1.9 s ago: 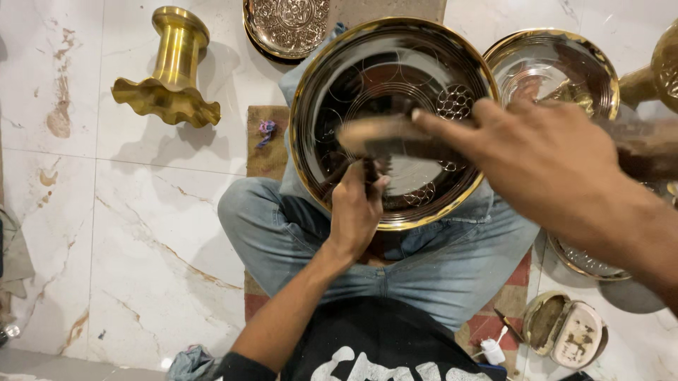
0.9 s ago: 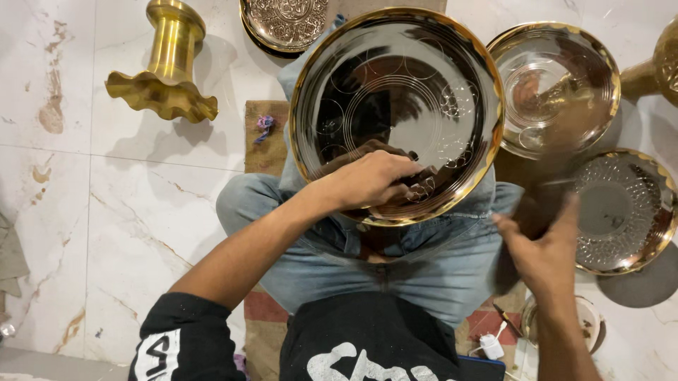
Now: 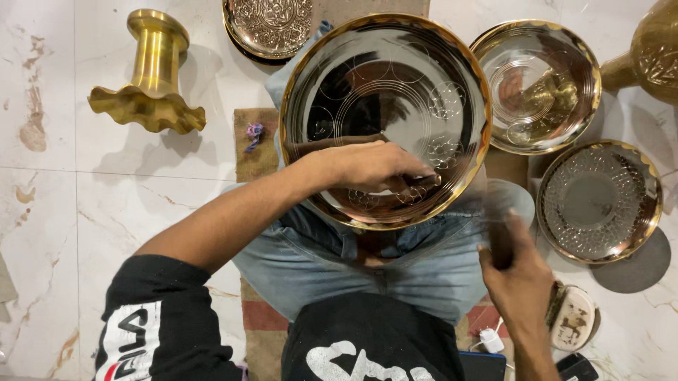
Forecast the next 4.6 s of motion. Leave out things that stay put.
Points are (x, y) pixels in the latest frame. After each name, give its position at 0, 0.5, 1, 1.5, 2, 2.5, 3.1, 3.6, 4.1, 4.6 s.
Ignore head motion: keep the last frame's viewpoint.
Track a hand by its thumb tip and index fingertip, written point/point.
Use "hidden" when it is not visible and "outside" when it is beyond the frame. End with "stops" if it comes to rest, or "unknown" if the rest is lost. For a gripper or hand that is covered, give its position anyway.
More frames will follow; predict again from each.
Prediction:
long wooden mallet stick: (498, 235) (499, 109) (512, 160) (495, 129) (460, 125) (492, 148) (486, 229) (487, 203) (442, 112) (501, 154)
small metal engraving chisel: (420, 181) (380, 154) (352, 175) (349, 170) (368, 155) (386, 159) (411, 166) (412, 163) (366, 148) (350, 181)
left hand: (403, 190)/(436, 174) (388, 167)/(386, 142) (368, 169)/(354, 167) (368, 165)/(352, 162) (380, 164)/(370, 151) (393, 174)/(386, 160) (398, 181)/(429, 155) (394, 172)/(425, 153) (378, 159)/(365, 136) (366, 169)/(347, 158)
right hand: (477, 251)/(511, 214) (499, 165)/(523, 82) (481, 155)/(387, 115) (463, 128)/(397, 86) (498, 161)/(456, 85) (494, 188)/(498, 134) (455, 249)/(500, 216) (475, 215)/(519, 173) (489, 139)/(445, 87) (442, 158)/(368, 127)

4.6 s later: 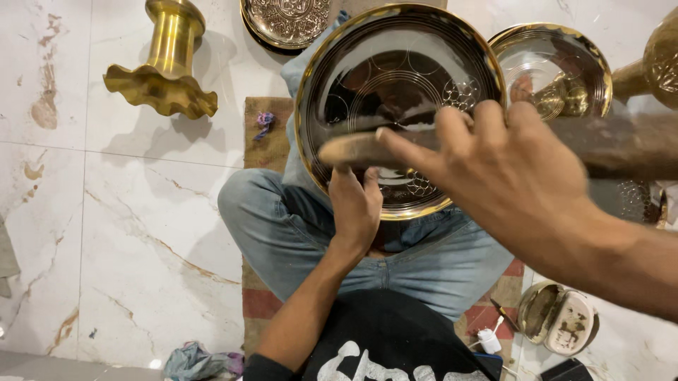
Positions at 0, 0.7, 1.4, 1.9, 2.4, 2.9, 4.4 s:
long wooden mallet stick: (519, 146) (516, 122) (518, 174) (457, 277) (459, 277) (459, 277) (577, 185)
small metal engraving chisel: (359, 175) (373, 147) (345, 143) (295, 124) (256, 173) (256, 171) (428, 146)
left hand: (375, 163)/(357, 152) (385, 153)/(378, 145) (370, 139)/(361, 131) (316, 118)/(303, 117) (269, 171)/(258, 162) (281, 169)/(269, 161) (417, 165)/(442, 140)
right hand: (455, 154)/(383, 118) (488, 142)/(424, 81) (519, 206)/(530, 144) (441, 253)/(462, 236) (457, 170)/(456, 180) (463, 233)/(501, 206) (513, 209)/(553, 194)

